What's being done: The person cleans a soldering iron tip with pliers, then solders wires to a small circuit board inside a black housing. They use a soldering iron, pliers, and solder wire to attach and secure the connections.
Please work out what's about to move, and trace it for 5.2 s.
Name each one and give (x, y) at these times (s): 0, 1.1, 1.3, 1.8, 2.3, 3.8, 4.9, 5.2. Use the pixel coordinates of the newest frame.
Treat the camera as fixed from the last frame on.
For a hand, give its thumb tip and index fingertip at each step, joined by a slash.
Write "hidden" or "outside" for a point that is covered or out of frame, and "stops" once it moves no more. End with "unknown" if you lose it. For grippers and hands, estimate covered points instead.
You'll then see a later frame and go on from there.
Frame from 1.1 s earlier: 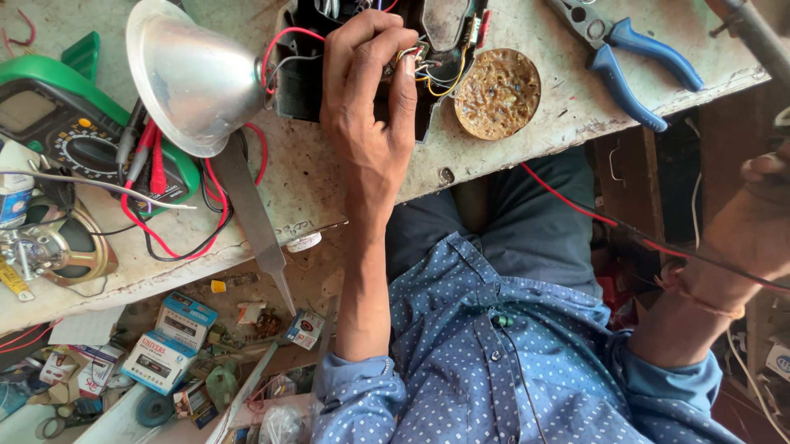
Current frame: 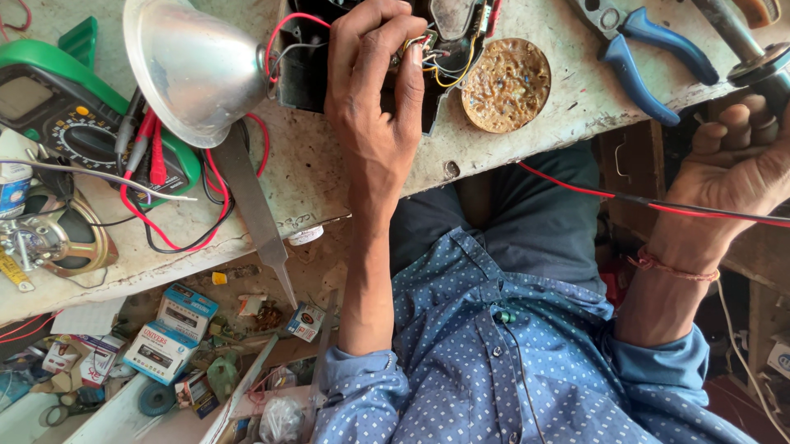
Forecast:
soldering iron: (762, 67) (760, 75) (753, 90) (613, 131) (601, 130) (599, 141) (626, 267) (618, 253)
left hand: (414, 44)/(418, 34) (414, 42)/(416, 34) (412, 42)/(413, 34) (417, 39)/(407, 35) (425, 38)/(409, 43) stops
right hand: outside/(785, 91) outside/(789, 98) outside/(777, 124) (670, 163)/(658, 140) (650, 165)/(634, 143) (642, 189)/(644, 149) (649, 301)/(667, 282) (632, 283)/(652, 260)

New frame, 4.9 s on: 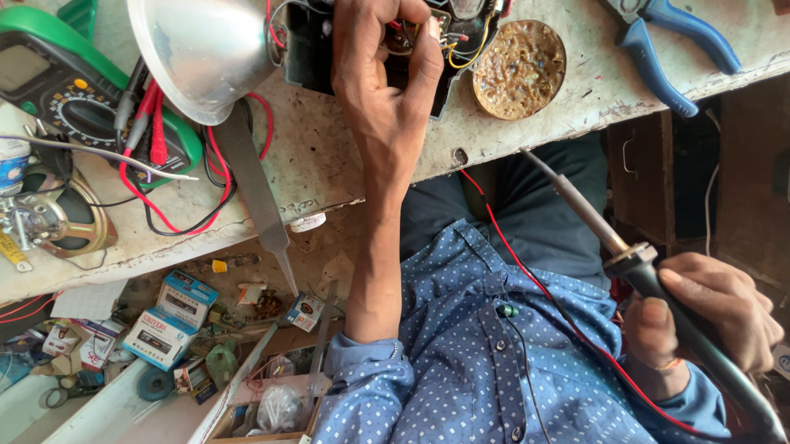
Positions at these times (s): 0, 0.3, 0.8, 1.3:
soldering iron: (633, 263) (624, 248) (570, 186) (552, 156)
left hand: (433, 26)/(420, 33) (434, 26)/(418, 31) (435, 26)/(422, 23) (431, 24)/outside
right hand: (656, 298)/(674, 279) (639, 279)/(659, 257) (566, 212)/(583, 198) (606, 162)/(609, 151)

